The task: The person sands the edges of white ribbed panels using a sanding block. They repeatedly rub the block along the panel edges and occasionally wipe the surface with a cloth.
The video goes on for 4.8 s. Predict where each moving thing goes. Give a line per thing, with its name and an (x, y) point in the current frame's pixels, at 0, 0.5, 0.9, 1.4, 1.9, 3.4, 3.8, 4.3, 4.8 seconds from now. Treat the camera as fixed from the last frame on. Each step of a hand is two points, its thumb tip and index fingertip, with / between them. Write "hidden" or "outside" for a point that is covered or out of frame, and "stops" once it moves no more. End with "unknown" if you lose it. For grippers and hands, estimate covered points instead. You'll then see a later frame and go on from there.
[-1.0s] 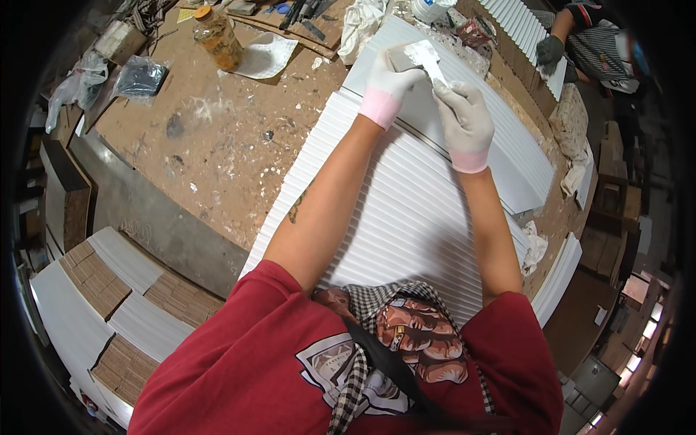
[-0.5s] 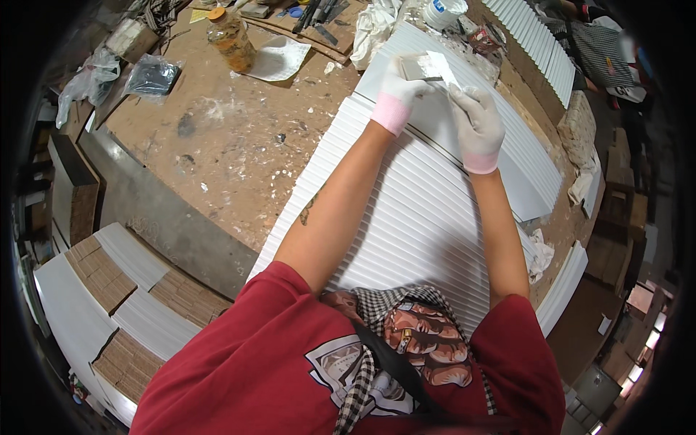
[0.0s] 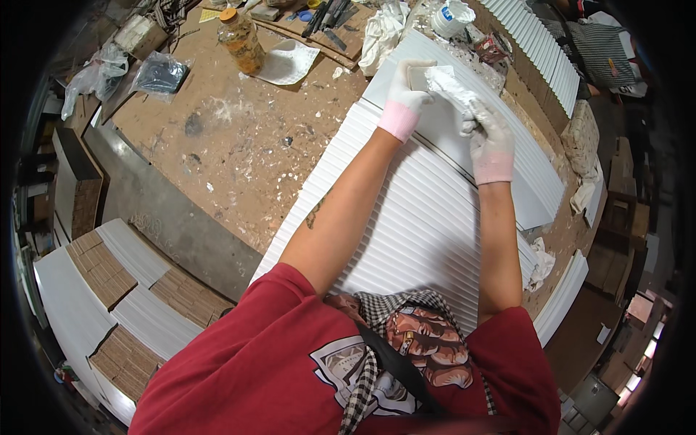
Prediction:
wide metal scraper with white putty: (432, 78) (431, 80) (431, 80) (432, 80) (434, 81) (433, 83) (431, 80) (431, 80) (422, 66)
narrow white-coated putty knife: (461, 100) (478, 90) (462, 103) (466, 95) (485, 88) (472, 104) (491, 23) (473, 13) (461, 8)
left hand: (430, 100)/(427, 63) (427, 102)/(428, 65) (427, 102)/(428, 65) (428, 102)/(429, 65) (429, 103)/(431, 66) (425, 105)/(432, 68) (422, 104)/(429, 67) (425, 104)/(429, 66) (428, 89)/(414, 53)
right hand: (482, 106)/(475, 99) (483, 105)/(478, 97) (478, 113)/(474, 107) (481, 106)/(478, 98) (483, 105)/(484, 99) (485, 114)/(475, 106) (510, 38)/(502, 36) (482, 10)/(486, 15) (453, 154)/(465, 149)

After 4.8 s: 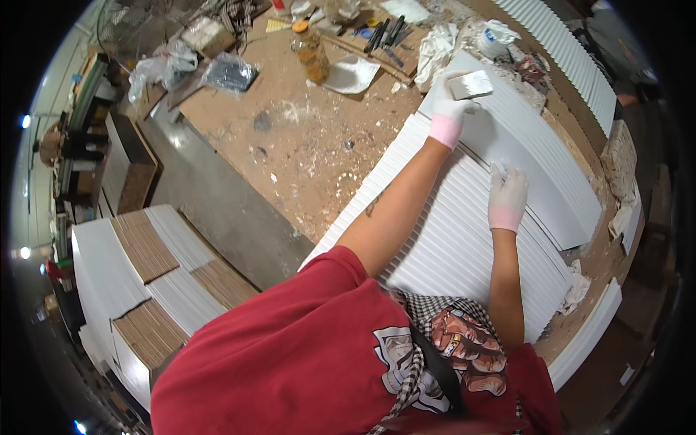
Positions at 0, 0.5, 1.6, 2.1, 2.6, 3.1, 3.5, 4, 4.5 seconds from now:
wide metal scraper with white putty: (470, 85) (375, 61) (356, 69) (359, 69) (439, 122) (455, 187) (556, 210) (536, 172) (496, 104)
left hand: (475, 106)/(463, 73) (377, 78)/(380, 58) (353, 82)/(354, 77) (358, 69)/(356, 63) (416, 113)/(439, 123) (414, 164)/(427, 175) (227, 120)/(214, 131) (228, 136)/(231, 154) (229, 137)/(232, 155)
right hand: (497, 169)/(508, 164) (496, 164)/(501, 164) (488, 164)/(495, 164) (492, 161)/(496, 161) (468, 159)/(466, 146) (473, 190)/(461, 176) (564, 212)/(560, 202) (538, 169)/(548, 168) (488, 106)/(502, 102)

